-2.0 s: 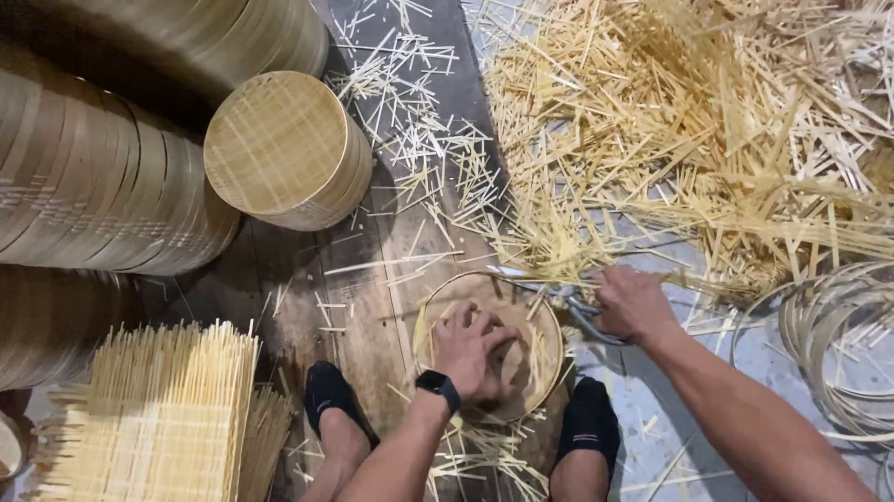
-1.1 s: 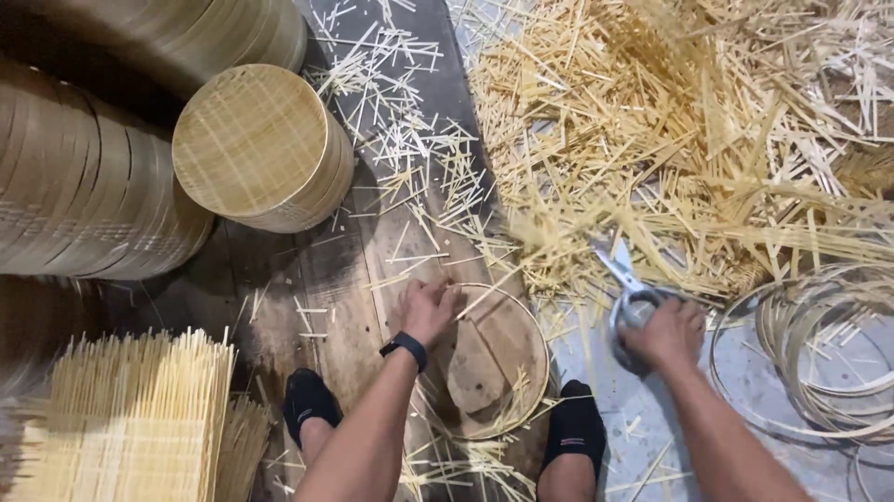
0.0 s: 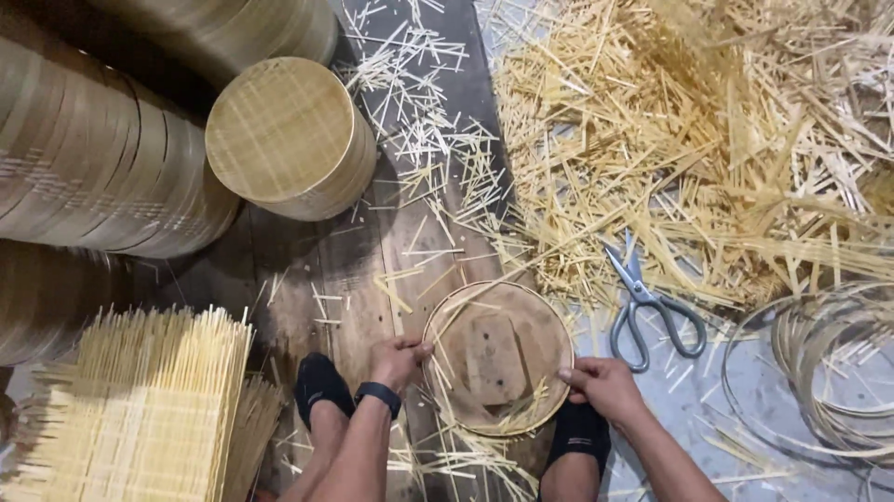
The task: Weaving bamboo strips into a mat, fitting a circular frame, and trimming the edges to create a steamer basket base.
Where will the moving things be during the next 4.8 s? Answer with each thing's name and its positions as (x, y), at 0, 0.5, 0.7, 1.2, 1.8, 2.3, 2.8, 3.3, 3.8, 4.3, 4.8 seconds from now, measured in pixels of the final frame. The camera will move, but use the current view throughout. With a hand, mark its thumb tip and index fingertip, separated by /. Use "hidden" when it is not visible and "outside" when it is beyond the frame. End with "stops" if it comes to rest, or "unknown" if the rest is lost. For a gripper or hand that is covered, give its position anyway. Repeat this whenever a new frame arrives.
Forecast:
round wooden mold with handle: (497, 357) (498, 330) (495, 320) (548, 336) (562, 342) (525, 336) (519, 345) (515, 352) (485, 317) stops
round woven bamboo tray: (497, 357) (498, 329) (496, 320) (534, 301) (496, 302) (433, 306) (491, 290) (490, 266) (284, 121) stops
left hand: (429, 342)/(426, 338) (460, 378)/(462, 370) (465, 374)/(464, 382) (484, 345)/(475, 322) (462, 281)/(470, 271) (333, 302)/(356, 301) (421, 344)/(426, 334) (449, 338)/(464, 326) (311, 191)/(320, 174) (308, 203)/(293, 173) (241, 433)/(181, 422)
right hand: (562, 372)/(561, 378) (561, 372)/(555, 376) (556, 355)/(553, 365) (545, 329)/(551, 311) (608, 332)/(576, 310) (598, 334)/(549, 331) (549, 363)/(531, 378) (557, 379)/(544, 379) (564, 392)/(554, 386) (561, 387)/(555, 385) (550, 378)/(539, 385)

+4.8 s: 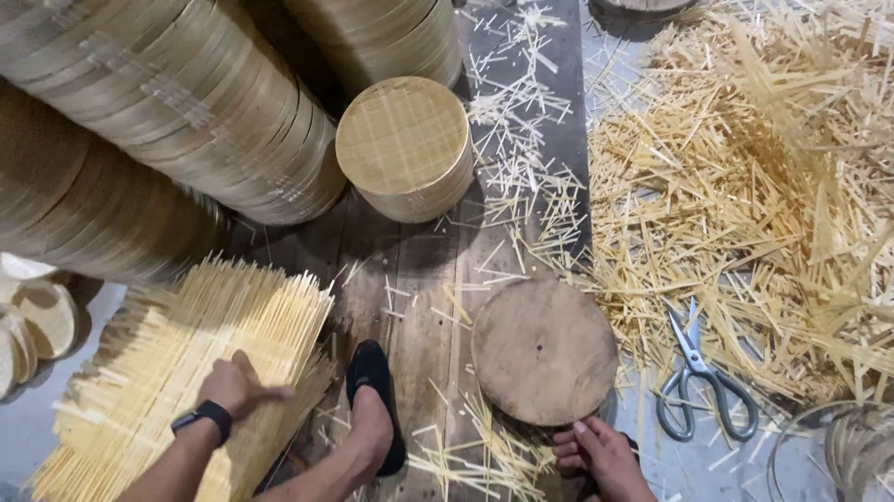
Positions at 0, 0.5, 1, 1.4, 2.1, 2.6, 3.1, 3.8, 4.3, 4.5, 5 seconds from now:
woven bamboo mat with long loose strips: hidden hidden hidden hidden hidden hidden hidden (551, 314) (556, 341) stops
rectangular woven bamboo mat: (207, 383) (202, 381) (199, 389) (204, 376) (56, 316) (70, 300) (89, 278) (543, 333) (533, 297) (245, 189) (204, 361)
left hand: (285, 396)/(234, 371) (267, 409)/(235, 398) (275, 409)/(235, 396) (242, 398)/(213, 359) (113, 434)/(118, 382) unknown
right hand: (579, 425)/(566, 430) (579, 421)/(565, 427) (578, 422)/(563, 425) (579, 417)/(564, 421) (580, 413)/(567, 414) (581, 410)/(566, 415) (636, 404)/(621, 399) (700, 405)/(666, 391) (705, 403)/(683, 399) (702, 400)/(684, 401) (698, 401)/(707, 396)

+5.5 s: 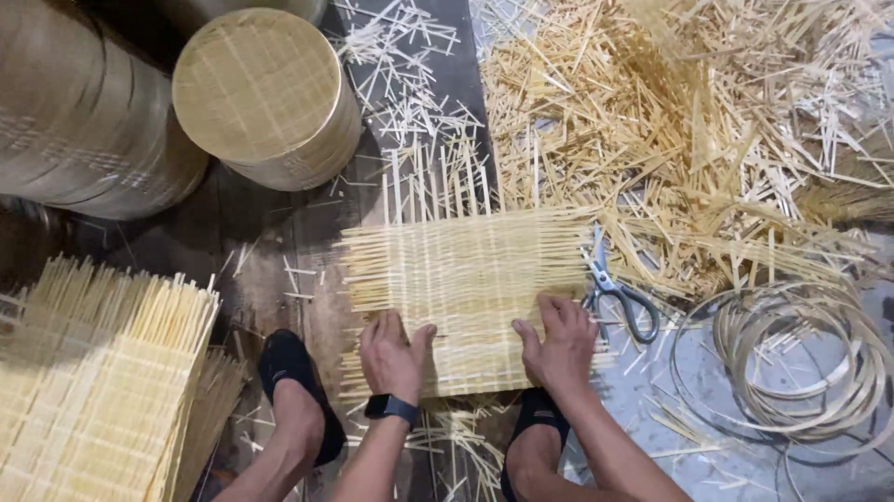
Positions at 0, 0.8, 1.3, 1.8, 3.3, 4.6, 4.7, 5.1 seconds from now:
thin bamboo hoop: (754, 363) (754, 363) (754, 363) (685, 252) (482, 403) (467, 346) (469, 337) (464, 330)
left hand: (431, 326)/(395, 309) (429, 332)/(401, 311) (455, 363)/(482, 326) (600, 361)/(591, 308) (402, 314)/(387, 352) (347, 298)/(370, 315) (359, 298)/(376, 320) (354, 307)/(375, 307)
right hand: (519, 322)/(543, 295) (514, 328)/(539, 303) (660, 376)/(690, 363) (666, 305)/(657, 293) (530, 303)/(528, 308) (582, 274)/(556, 301) (586, 274)/(556, 300) (576, 275)/(552, 285)

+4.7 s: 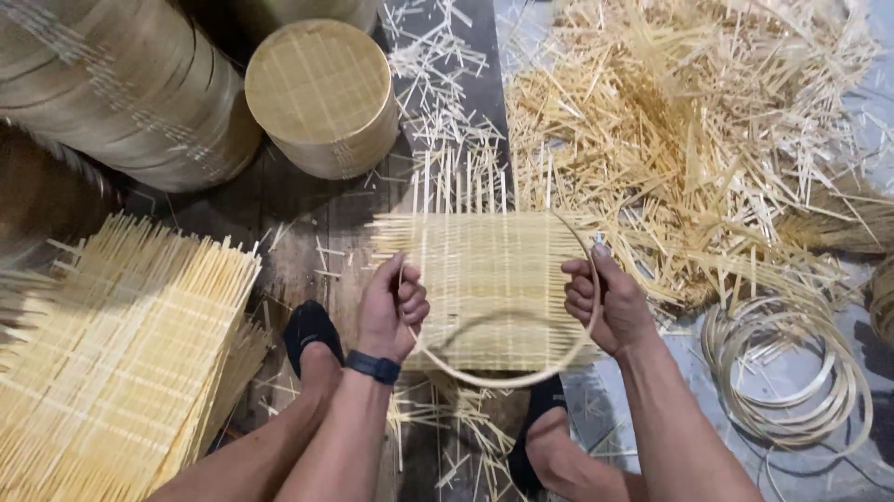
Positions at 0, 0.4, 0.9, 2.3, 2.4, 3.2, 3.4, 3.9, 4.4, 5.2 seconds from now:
woven bamboo mat with long loose strips: (486, 289) (486, 289) (486, 289) (486, 289) (486, 289) (486, 289) (487, 282) (481, 301) (472, 291) (501, 271)
thin bamboo hoop: (499, 293) (492, 290) (477, 291) (474, 295) (476, 288) (485, 291) (486, 289) (481, 304) (472, 294) (498, 273)
left hand: (398, 257)/(413, 277) (391, 267)/(410, 268) (406, 293)/(401, 291) (404, 277)/(397, 279) (406, 278)/(399, 280) (481, 226)/(482, 221) (483, 225)/(485, 220) (477, 225)/(466, 243) (444, 226)/(435, 245) (485, 319)/(486, 303)
right hand: (600, 245)/(573, 268) (590, 248)/(567, 259) (545, 271)/(550, 259) (544, 278)/(550, 274) (544, 278)/(549, 274) (471, 306)/(468, 290) (493, 225)/(494, 215) (504, 233)/(508, 242) (516, 233)/(517, 257) (637, 323)/(644, 323)

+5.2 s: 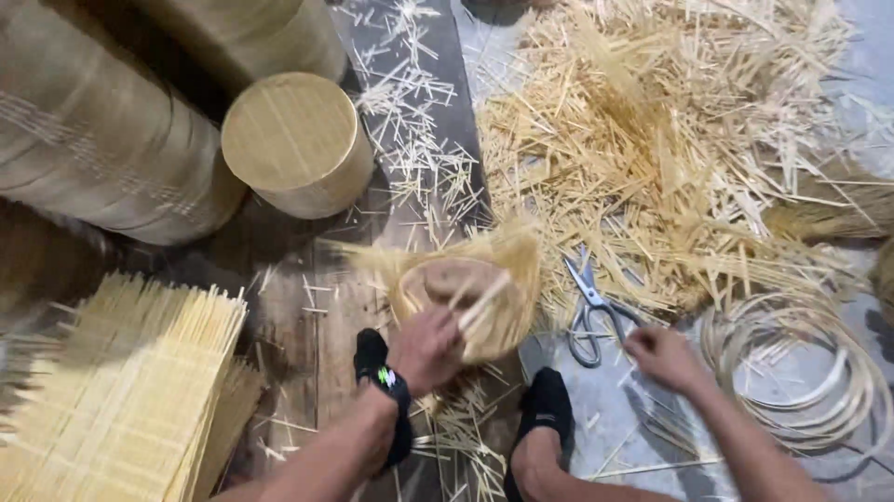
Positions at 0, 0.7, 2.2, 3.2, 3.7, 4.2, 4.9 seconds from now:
large metal scissors: (594, 298) (601, 328) (541, 290) (550, 291) (526, 290) (518, 288) (530, 290)
round wooden mold with handle: (458, 290) (462, 295) (467, 326) (461, 324) (460, 331) stops
woven bamboo mat with long loose strips: (462, 297) (461, 300) (458, 325) (455, 323) (455, 328) stops
thin bamboo hoop: (458, 300) (462, 301) (460, 326) (458, 324) (459, 331) stops
left hand: (452, 347)/(449, 330) (488, 336)/(449, 263) (461, 346)/(473, 283) (492, 332)/(439, 277) (482, 359)/(463, 290) (468, 373)/(476, 299) (473, 359)/(468, 289)
right hand: (621, 335)/(631, 334) (598, 365)/(597, 364) (562, 314)/(568, 298) (553, 314)/(572, 298) (554, 309)/(563, 292) (549, 302)/(554, 294) (549, 310)/(558, 289)

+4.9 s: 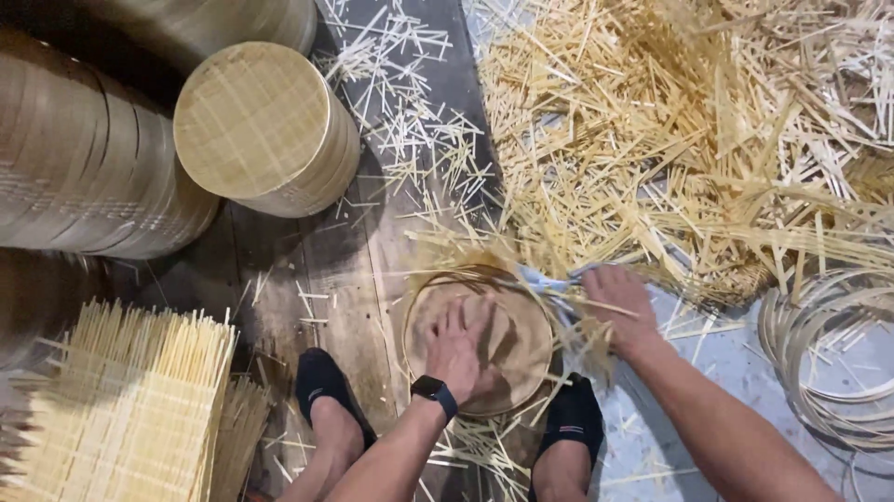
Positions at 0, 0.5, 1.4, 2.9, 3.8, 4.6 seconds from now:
large metal scissors: (556, 289) (562, 285) (544, 285) (628, 277) stops
woven bamboo mat with long loose strips: (478, 339) (475, 338) (470, 336) (473, 359) (468, 357) (472, 350)
left hand: (494, 370)/(483, 292) (478, 375)/(496, 299) (497, 376)/(503, 321) (498, 290)/(489, 275) (419, 312)/(413, 309) (413, 370)/(417, 372)
right hand: (581, 306)/(591, 281) (588, 293)/(592, 284) (605, 292)/(587, 282) (590, 328)/(607, 315) (538, 359)/(540, 358) (541, 367)/(544, 355)

